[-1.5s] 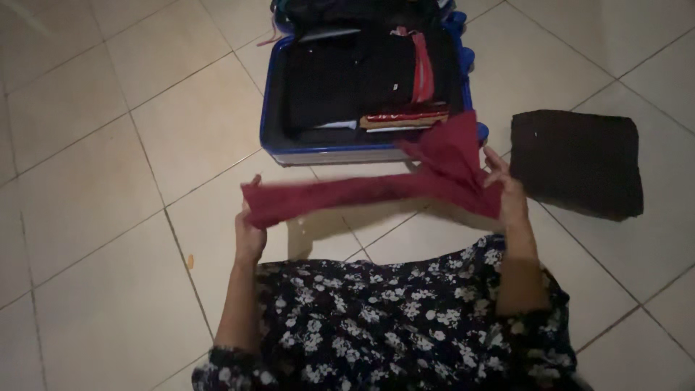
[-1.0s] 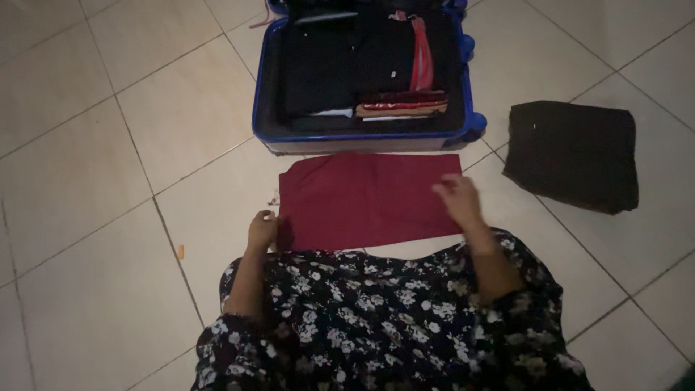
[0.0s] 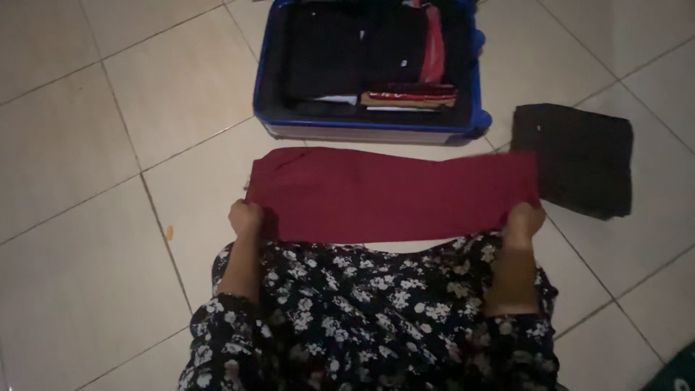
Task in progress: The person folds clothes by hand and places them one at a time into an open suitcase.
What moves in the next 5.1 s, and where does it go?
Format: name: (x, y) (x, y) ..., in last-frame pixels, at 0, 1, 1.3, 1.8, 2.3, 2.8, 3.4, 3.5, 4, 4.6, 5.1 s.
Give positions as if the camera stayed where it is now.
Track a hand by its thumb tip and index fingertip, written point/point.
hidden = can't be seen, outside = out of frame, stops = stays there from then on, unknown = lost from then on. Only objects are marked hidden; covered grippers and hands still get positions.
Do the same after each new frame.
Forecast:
maroon trousers: (391, 197) (364, 185) stops
left hand: (251, 202)/(247, 203) (358, 187)/(349, 164) (311, 162)/(296, 143) (348, 182)/(339, 156) (310, 164)/(292, 147) (292, 165)/(268, 151) (329, 190)/(311, 169) (321, 188)/(302, 169) (316, 185)/(297, 169) (305, 161)/(288, 142) (295, 160)/(273, 144)
right hand: (520, 197)/(521, 191) (419, 181)/(432, 160) (463, 162)/(490, 153) (367, 181)/(380, 161) (417, 167)/(437, 151) (458, 164)/(487, 158) (433, 182)/(460, 171) (448, 179)/(478, 173) (438, 190)/(471, 188) (385, 184)/(398, 162) (473, 174)/(499, 157)

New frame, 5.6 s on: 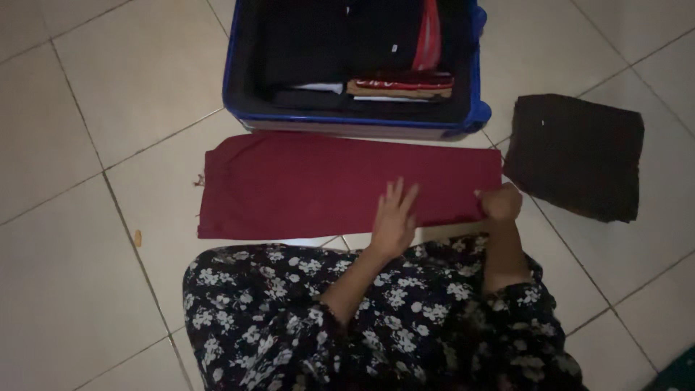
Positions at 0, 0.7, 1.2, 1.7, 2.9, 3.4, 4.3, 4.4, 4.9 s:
maroon trousers: (347, 187) (325, 189) (318, 191) (323, 192) (292, 197) (289, 198) (319, 192) (331, 192) (329, 196)
left hand: (409, 213)/(408, 182) (384, 183)/(392, 179) (388, 193)/(381, 176) (404, 204)/(396, 182) (314, 200)/(301, 184) (336, 197)/(309, 178) (371, 196)/(347, 179) (379, 192)/(361, 177) (300, 186)/(304, 187)
right hand: (473, 193)/(505, 189) (415, 189)/(432, 167) (402, 182)/(407, 164) (433, 183)/(456, 176) (363, 208)/(363, 189) (364, 206)/(374, 208) (386, 185)/(391, 185) (389, 181)/(393, 182) (321, 218)/(318, 207)

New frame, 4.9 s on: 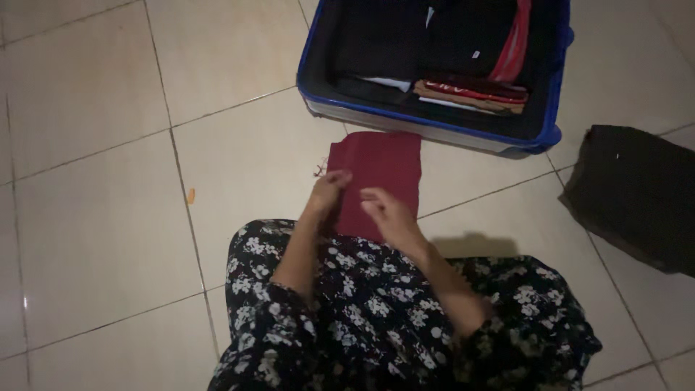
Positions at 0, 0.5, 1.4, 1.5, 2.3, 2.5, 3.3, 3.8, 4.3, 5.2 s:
maroon trousers: (374, 185) (357, 184) (385, 196) (385, 195) (385, 195) (385, 195) (388, 191) (377, 98) (384, 2) (388, 6)
left hand: (344, 169)/(345, 171) (323, 182)/(315, 172) (322, 168)/(327, 171) (331, 174)/(322, 164) (386, 197)/(371, 166) (383, 197)/(370, 168) (354, 185)/(343, 182) (329, 84)/(325, 78) outside (386, 23)/outside
right hand: (365, 204)/(362, 193) (387, 193)/(396, 182) (402, 240)/(396, 225) (411, 219)/(408, 208) (389, 206)/(412, 176) (385, 204)/(406, 176) (417, 202)/(436, 196) (412, 123)/(419, 110) (423, 18)/(444, 2) (386, 17)/outside

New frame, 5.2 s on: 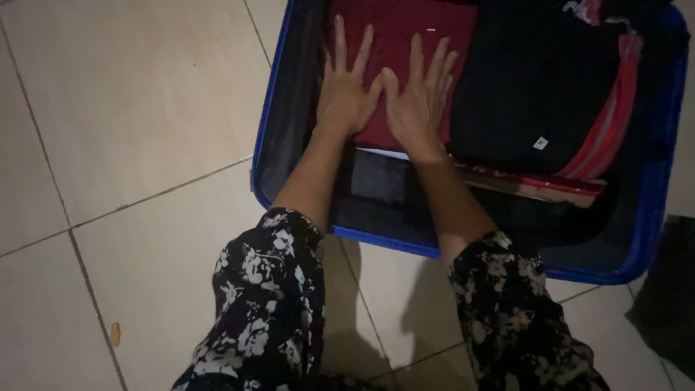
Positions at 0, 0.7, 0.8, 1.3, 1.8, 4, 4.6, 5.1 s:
maroon trousers: (393, 72) (391, 85) (393, 84) (368, 87) stops
dark brown trousers: (668, 299) (668, 299) (668, 299) (668, 299) (668, 299) (648, 282) (369, 267) (373, 260)
left hand: (386, 77)/(369, 29) (388, 79)/(367, 31) (386, 80)/(367, 33) (385, 84)/(367, 38) (372, 103)/(352, 63) (523, 331)/(534, 319) (236, 311)/(272, 274) (288, 290)/(290, 280)
right hand: (386, 73)/(419, 35) (390, 81)/(430, 46) (390, 81)/(429, 46) (388, 86)/(427, 51) (382, 131)/(407, 86) outside (469, 330)/(470, 310) (505, 262)/(559, 243)

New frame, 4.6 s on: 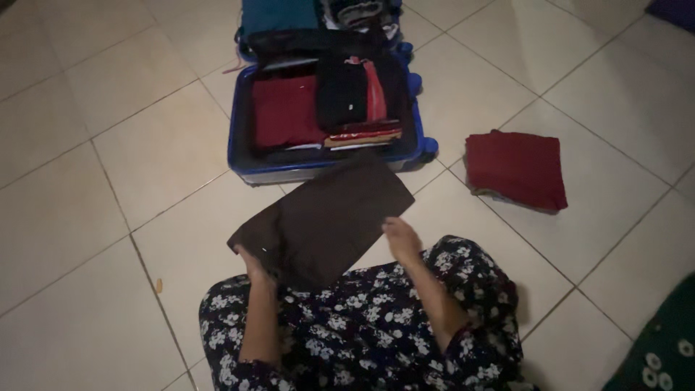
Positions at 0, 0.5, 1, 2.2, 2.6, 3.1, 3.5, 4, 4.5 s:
dark brown trousers: (323, 223) (327, 222) (319, 189) (339, 232) (336, 231) (341, 230) (342, 229) (343, 227) (359, 224)
left hand: (236, 244)/(258, 232) (269, 238)/(273, 241) (237, 223)/(240, 218) (231, 239)/(220, 236) (272, 239)/(267, 242) (263, 256)/(252, 249) (258, 254)/(251, 252) (259, 255)/(246, 256) (262, 257)/(246, 256)
right hand: (382, 227)/(386, 222) (391, 183)/(419, 166) (414, 182)/(407, 176) (410, 226)/(423, 223) (397, 220)/(410, 201) (345, 244)/(364, 212) (357, 242)/(361, 214) (423, 203)/(423, 199) (457, 197)/(464, 188)

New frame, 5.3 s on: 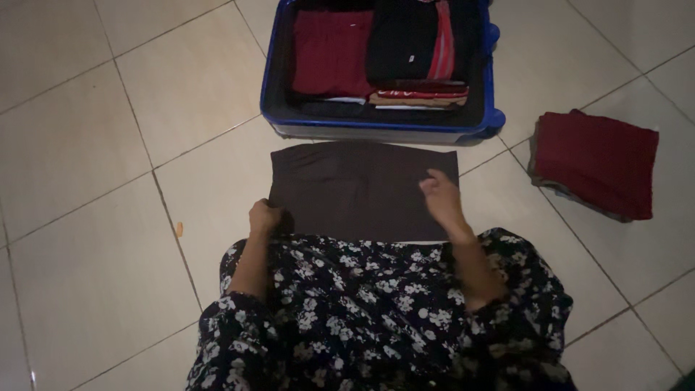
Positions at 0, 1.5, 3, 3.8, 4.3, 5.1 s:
dark brown trousers: (364, 192) (361, 193) (365, 191) (369, 199) (366, 203) (388, 189)
left hand: (283, 209)/(270, 207) (381, 209)/(371, 199) (411, 222)/(387, 198) (331, 190)/(329, 198) (353, 209)/(333, 189) (314, 191)/(339, 192)
right hand: (420, 182)/(428, 170) (442, 198)/(458, 187) (446, 192)/(452, 192) (353, 214)/(353, 202) (394, 204)/(413, 193) (365, 245)/(364, 235)

